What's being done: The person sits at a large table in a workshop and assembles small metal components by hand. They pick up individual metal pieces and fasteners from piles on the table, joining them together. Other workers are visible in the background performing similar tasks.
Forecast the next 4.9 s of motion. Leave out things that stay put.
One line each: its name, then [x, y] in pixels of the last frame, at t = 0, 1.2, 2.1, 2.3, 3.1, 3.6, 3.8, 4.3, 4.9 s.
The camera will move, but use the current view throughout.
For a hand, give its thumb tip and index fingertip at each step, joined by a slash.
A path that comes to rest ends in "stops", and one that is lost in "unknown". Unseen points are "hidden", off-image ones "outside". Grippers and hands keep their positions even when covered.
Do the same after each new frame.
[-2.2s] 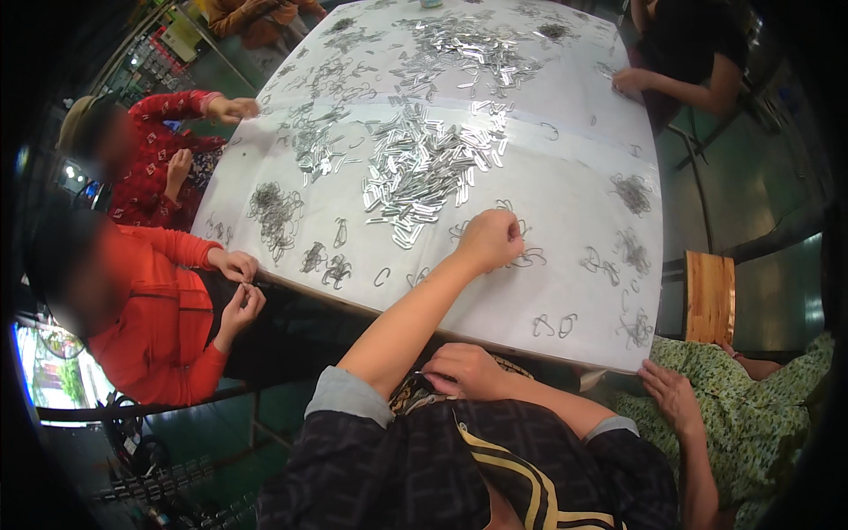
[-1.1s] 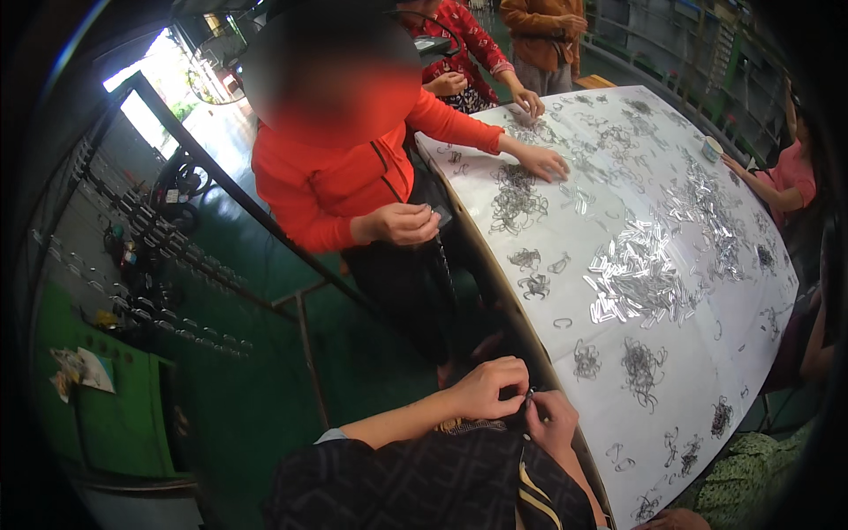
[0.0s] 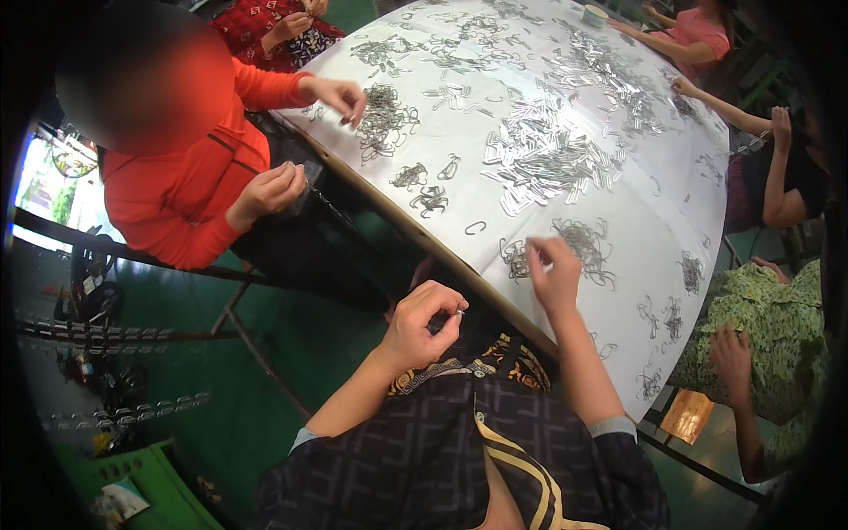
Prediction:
chain of metal links and hooks: [460, 311] [478, 289] [462, 303] [460, 301] [469, 323] [468, 326] [473, 329] [467, 319] [481, 299]
flat silver metal link: hidden [485, 275] [465, 301] [460, 301] hidden hidden hidden hidden hidden
C-shaped wire hook: hidden hidden hidden hidden hidden hidden hidden [563, 268] [480, 294]
left hand: [455, 316]/[454, 311] [472, 304]/[468, 297] [455, 317]/[456, 311] [444, 298]/[449, 291] [575, 280]/[584, 280] [570, 293]/[568, 292] [569, 303]/[566, 301] [561, 271]/[557, 268] [471, 299]/[468, 295]
right hand: [527, 253]/[527, 245] [486, 281]/[488, 273] [469, 306]/[469, 296] [469, 309]/[470, 299] [470, 330]/[473, 321] [467, 333]/[468, 322] [469, 334]/[471, 320] [473, 327]/[474, 318] [483, 304]/[486, 296]

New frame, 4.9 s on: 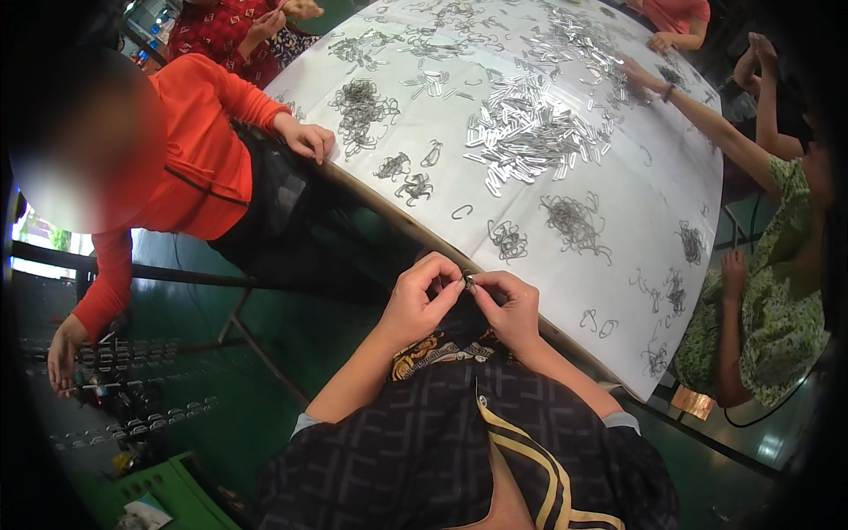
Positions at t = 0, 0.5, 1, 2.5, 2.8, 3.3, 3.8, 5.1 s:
chain of metal links and hooks: [469, 284] [464, 283] [456, 286] [473, 279] [471, 283] [467, 290] [460, 295] [451, 301]
flat silver metal link: hidden hidden hidden [476, 264] [477, 271] [478, 282] [471, 288] [451, 301]
left hand: [458, 284]/[455, 280] [454, 284]/[449, 282] [451, 286]/[453, 282] [466, 288]/[465, 276] [533, 320]/[552, 303] [500, 407]/[528, 400] [501, 414]/[520, 408] [521, 244]/[524, 235]
right hand: [473, 288]/[475, 280] [469, 292]/[471, 282] [501, 242]/[503, 236] [482, 273]/[482, 267] [490, 282]/[491, 278] [480, 288]/[481, 286] [476, 294]/[474, 291] [459, 314]/[459, 306]

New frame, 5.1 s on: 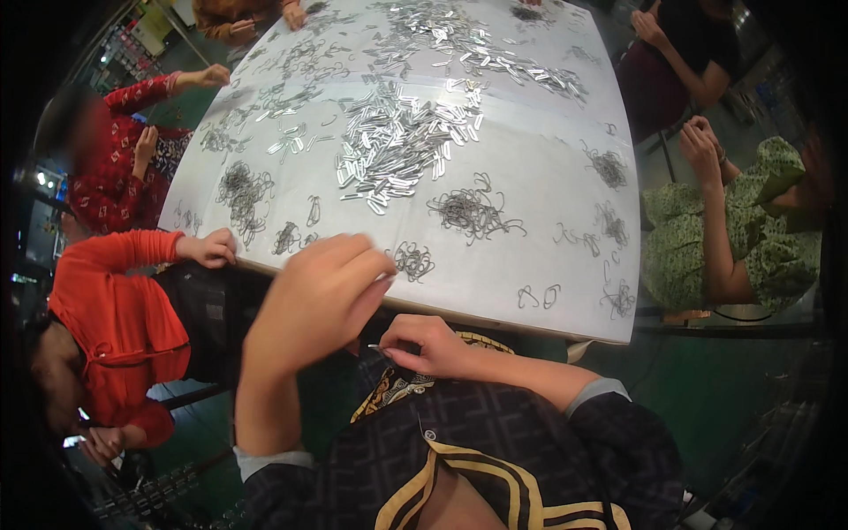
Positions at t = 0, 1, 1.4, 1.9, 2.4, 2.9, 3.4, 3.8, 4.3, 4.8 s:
C-shaped wire hook: hidden hidden hidden [487, 200] [374, 267] [371, 335] [371, 333] [378, 341] hidden hidden
left hand: [382, 285]/[380, 277] [459, 199]/[468, 191] [479, 203]/[482, 203] [478, 200]/[476, 198] [374, 280]/[371, 279] [370, 346]/[365, 346] [370, 348]/[366, 347] [373, 347]/[369, 345] [376, 352]/[369, 354] [374, 353]/[367, 352]
right hand: [387, 355]/[384, 348] [395, 356]/[393, 351] [394, 355]/[392, 350] [392, 357]/[390, 349] [392, 348]/[389, 342] [391, 343]/[390, 337] [388, 342]/[387, 336] [391, 347]/[389, 341] [408, 188]/[410, 184] [410, 172]/[413, 168]

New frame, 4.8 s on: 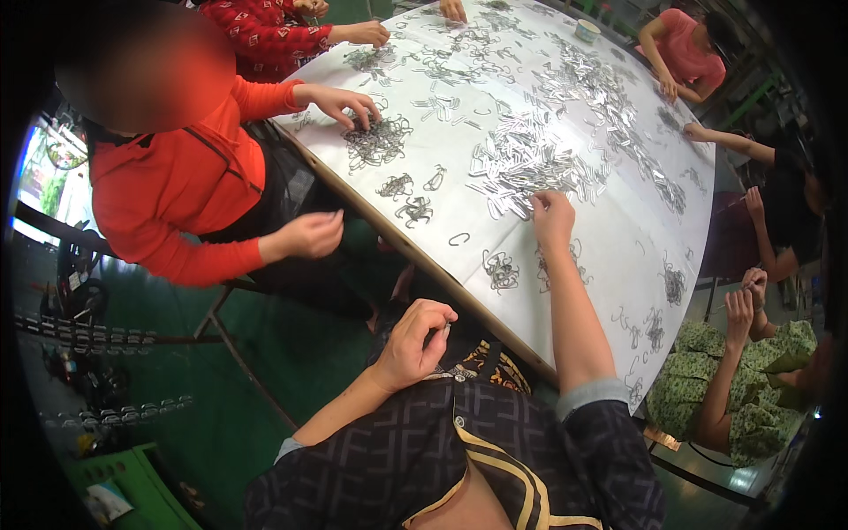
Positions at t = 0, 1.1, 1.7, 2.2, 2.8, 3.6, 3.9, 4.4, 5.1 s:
chain of metal links and hooks: [448, 322] [467, 315] [451, 325] [454, 320] [453, 339] [455, 338] [456, 339] [464, 341] [465, 334]
flat silver metal link: [534, 197] [469, 304] [452, 321] [454, 320] [453, 339] [455, 338] hidden hidden hidden
left hand: [442, 330]/[443, 326] [456, 328]/[455, 323] [442, 336]/[446, 328] [446, 298]/[455, 292] [547, 236]/[549, 235] [538, 233]/[538, 233] [542, 237]/[542, 237] [543, 236]/[543, 236] [507, 238]/[504, 237]
right hand: [531, 199]/[535, 197] [471, 307]/[470, 307] [458, 325]/[459, 320] [458, 330]/[460, 324] [458, 347]/[462, 342] [460, 347]/[463, 341] [459, 346]/[463, 340] [467, 347]/[471, 342] [475, 332]/[476, 329]

